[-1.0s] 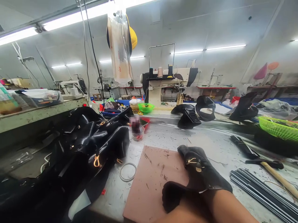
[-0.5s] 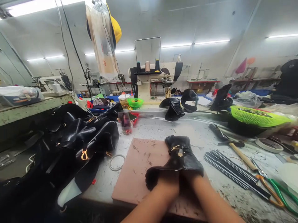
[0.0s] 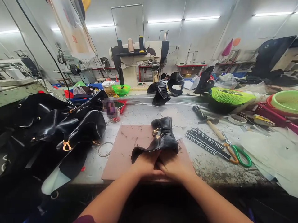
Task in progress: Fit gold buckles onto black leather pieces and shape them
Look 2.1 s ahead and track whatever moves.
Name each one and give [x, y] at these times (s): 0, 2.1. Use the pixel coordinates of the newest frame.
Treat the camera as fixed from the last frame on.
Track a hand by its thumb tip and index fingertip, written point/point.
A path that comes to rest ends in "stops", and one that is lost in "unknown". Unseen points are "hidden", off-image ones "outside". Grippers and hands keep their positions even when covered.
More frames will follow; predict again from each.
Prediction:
black leather boot upper with gold buckle: [161, 141] [146, 151]
left hand: [163, 175]/[162, 148] [154, 169]/[156, 154]
right hand: [158, 162]/[154, 150] [167, 168]/[161, 157]

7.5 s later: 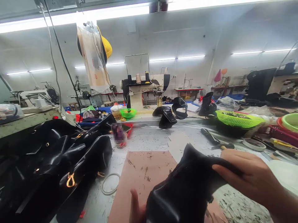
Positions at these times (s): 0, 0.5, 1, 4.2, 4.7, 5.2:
black leather boot upper with gold buckle: [189, 186] [204, 147] [195, 107] stops
black leather boot upper with gold buckle and strap: [91, 161] [91, 161] [91, 161] [101, 139] [167, 206] [177, 188]
right hand: [212, 164]/[229, 178] [205, 118]/[213, 123] [179, 142]/[177, 140] unknown

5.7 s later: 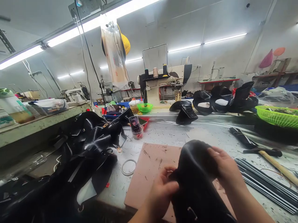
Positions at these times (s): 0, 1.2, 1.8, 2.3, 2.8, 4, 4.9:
black leather boot upper with gold buckle and strap: [197, 181] [194, 201] [196, 216] [215, 222] outside [186, 197] [190, 201]
left hand: [178, 184]/[174, 177] [136, 204]/[145, 198] [128, 212]/outside [249, 209]/outside [243, 217]/[245, 214] [187, 212]/[189, 212] [193, 221]/[196, 213]
right hand: [207, 146]/[208, 147] [238, 212]/[242, 220] [245, 198]/[241, 199] [224, 193]/[220, 190] unknown

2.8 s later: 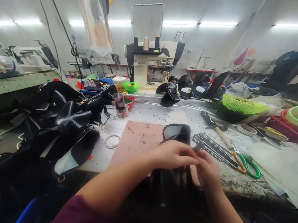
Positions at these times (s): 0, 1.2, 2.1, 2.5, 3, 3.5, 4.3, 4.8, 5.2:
black leather boot upper with gold buckle and strap: [173, 173] [160, 159] [163, 161] [163, 161] [162, 156] [163, 157] [164, 152] [162, 149] [164, 152]
left hand: [196, 164]/[197, 163] [160, 168]/[161, 169] [163, 174]/[166, 169] [164, 177]/[163, 174] [162, 176]/[159, 176] [153, 169]/[155, 167] [158, 173]/[166, 167] unknown

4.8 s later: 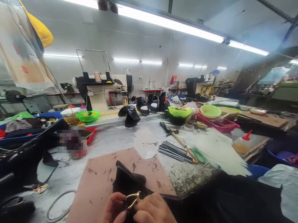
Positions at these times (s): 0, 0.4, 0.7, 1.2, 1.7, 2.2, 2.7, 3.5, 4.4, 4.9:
black leather boot upper with gold buckle and strap: [129, 186] [132, 189] [136, 197] [134, 202] [133, 200] [137, 198] stops
right hand: outside/[135, 222] outside outside outside outside/[135, 222] outside/[142, 218] outside outside/[138, 219] [148, 216]/outside [144, 215]/[145, 217]

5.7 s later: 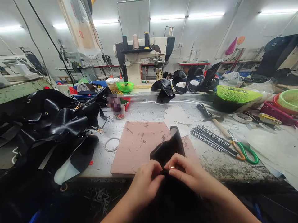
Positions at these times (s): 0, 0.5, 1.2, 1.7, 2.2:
left hand: [160, 177]/[161, 176] [169, 176]/[169, 175] [160, 180]/[163, 171] [163, 178]/[164, 175] [166, 177]/[168, 173]
right hand: [169, 170]/[171, 172] [166, 166]/[169, 169] [168, 167]/[168, 169] [167, 166]/[169, 169] [166, 162]/[173, 168]

